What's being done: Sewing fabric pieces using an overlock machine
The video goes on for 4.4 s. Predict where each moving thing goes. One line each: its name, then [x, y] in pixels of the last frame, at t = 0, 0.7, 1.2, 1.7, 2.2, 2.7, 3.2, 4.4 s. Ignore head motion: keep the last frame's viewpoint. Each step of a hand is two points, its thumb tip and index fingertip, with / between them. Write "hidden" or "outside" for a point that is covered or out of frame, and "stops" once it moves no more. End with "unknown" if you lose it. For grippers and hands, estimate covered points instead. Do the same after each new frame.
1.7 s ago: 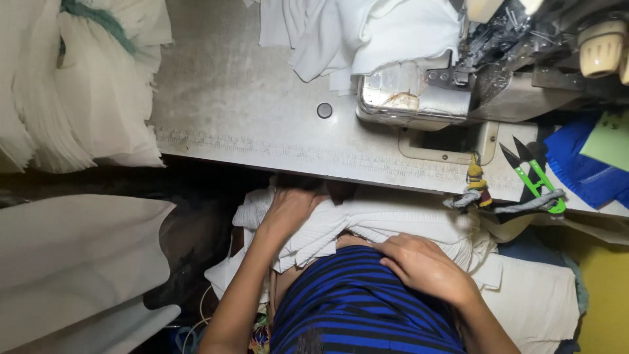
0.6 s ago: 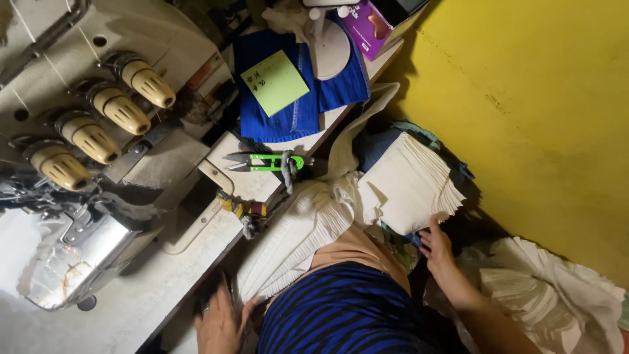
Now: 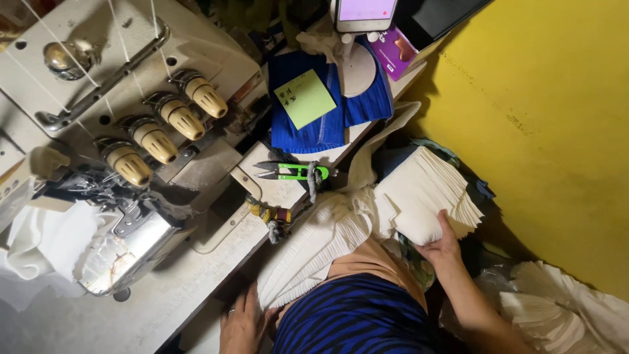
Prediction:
stack of white fabric pieces: [429, 195] [429, 199] [443, 192] [254, 303] outside outside outside outside
left hand: [275, 310]/[253, 283] [268, 315]/[249, 287] [268, 316]/[249, 283] [260, 300]/[303, 273] outside outside outside outside
right hand: [442, 209]/[433, 219] [430, 211]/[420, 222] [473, 194]/[465, 193] [311, 300]/[304, 253] outside outside outside/[12, 345] [288, 351]/[263, 296]

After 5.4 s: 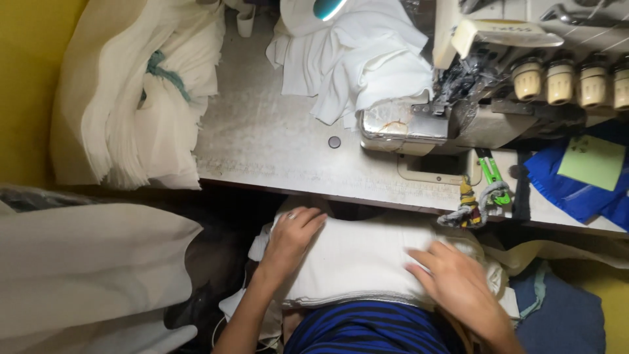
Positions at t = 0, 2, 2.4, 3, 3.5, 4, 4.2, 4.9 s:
stack of white fabric pieces: [362, 262] [376, 244] stops
white ribbed fabric piece: hidden hidden hidden [419, 151] [440, 159] [435, 154] [429, 156] [410, 153]
left hand: [317, 227]/[324, 215] [350, 222]/[344, 219] [322, 212]/[324, 206] [420, 115]/[399, 108] [432, 110]/[410, 95] [424, 109]/[404, 114] [423, 112]/[399, 98] [405, 99]/[385, 120]

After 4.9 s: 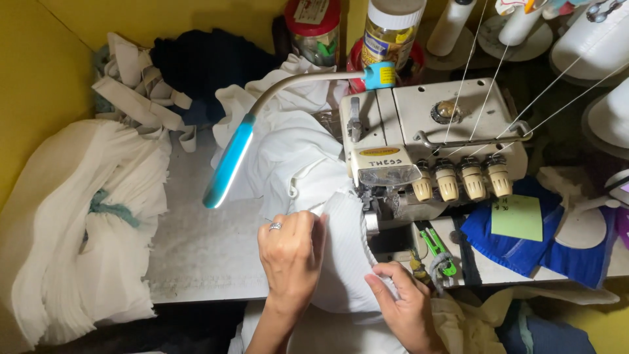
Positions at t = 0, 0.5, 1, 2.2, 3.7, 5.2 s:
white ribbed fabric piece: [342, 256] [351, 263] [357, 261] [324, 233] [336, 233] [312, 149]
left hand: [322, 215]/[308, 236] [317, 223]/[330, 219] [315, 208]/[331, 214] [316, 150]/[336, 142] [400, 346]/[412, 352] [271, 143]/[303, 120]
right hand: [371, 278]/[376, 274] [387, 288]/[386, 289] [397, 271]/[400, 276] [367, 249]/[374, 265] [411, 311]/[396, 311] [373, 228]/[373, 259]

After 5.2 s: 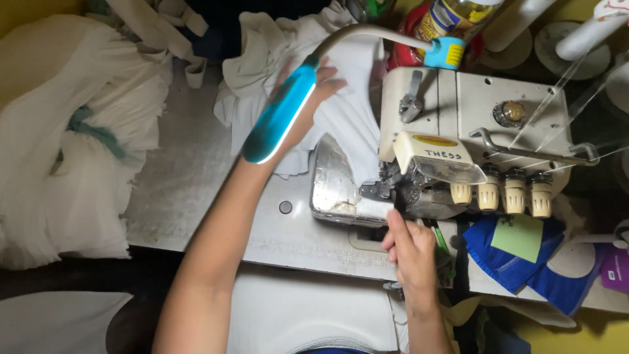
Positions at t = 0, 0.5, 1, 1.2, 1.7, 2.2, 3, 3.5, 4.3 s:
white ribbed fabric piece: hidden hidden hidden hidden [258, 303] [355, 248] [365, 254] [375, 249] [346, 211]
left hand: [301, 99]/[346, 82] [264, 290]/[276, 289] [262, 290]/[265, 293] [259, 289]/[271, 286] [227, 317]/[222, 304] [339, 210]/[351, 192] [344, 218]/[369, 204] [346, 208]/[372, 189] [363, 90]/[374, 73]
right hand: [390, 218]/[381, 249] outside [305, 325]/[298, 317] [302, 303]/[296, 290] [290, 314]/[294, 308] [386, 288]/[381, 285] [398, 291]/[396, 286] [417, 288]/[417, 283] [376, 261]/[378, 266]

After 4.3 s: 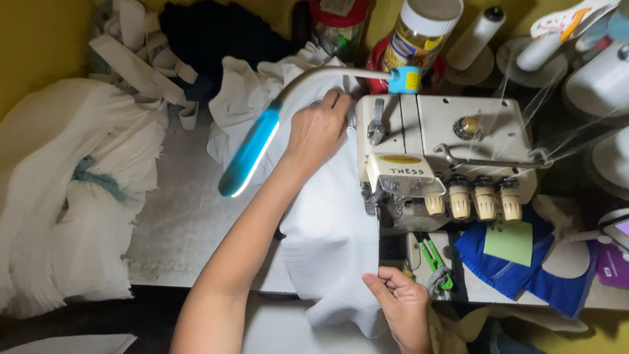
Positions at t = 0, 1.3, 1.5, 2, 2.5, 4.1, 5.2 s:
white ribbed fabric piece: [332, 231] [349, 230] [351, 228] [341, 226] [330, 204] [314, 132] [314, 132]
left hand: [337, 118]/[344, 103] [384, 330]/[385, 328] [390, 329]/[382, 332] [375, 323]/[387, 310] [355, 280]/[368, 273] [265, 311]/[284, 298] [247, 350]/[237, 336]
right hand: [366, 277]/[369, 282] [399, 342]/[396, 297] [404, 340]/[396, 293] [406, 317]/[394, 311] [384, 309]/[380, 321] outside [303, 347]/[300, 337]

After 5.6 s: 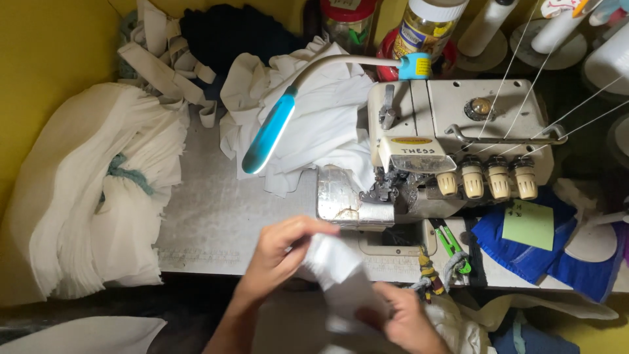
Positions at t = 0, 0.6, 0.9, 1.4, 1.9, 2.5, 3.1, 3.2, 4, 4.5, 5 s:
white ribbed fabric piece: [344, 280] [368, 249] [367, 247] [366, 252] [368, 252] [379, 249] [374, 235] [373, 234] [338, 198] [344, 205] [353, 206]
left hand: [310, 234]/[334, 233] [360, 195]/[347, 210] [344, 213]/[353, 210] [348, 206]/[344, 221] [322, 208]/[340, 220] [344, 207]/[364, 190] [383, 225]/[374, 209] [386, 234]/[366, 204] [327, 95]/[328, 81] [398, 303]/[401, 292] [394, 310]/[405, 306]
right hand: [356, 316]/[357, 298] [389, 285]/[393, 289] [389, 285]/[394, 285] [396, 293]/[401, 283] [404, 286]/[400, 290] [424, 274]/[419, 277] [395, 293]/[392, 297] [385, 293]/[395, 304] [381, 244]/[388, 239] [410, 307]/[409, 279] [416, 317]/[408, 279]

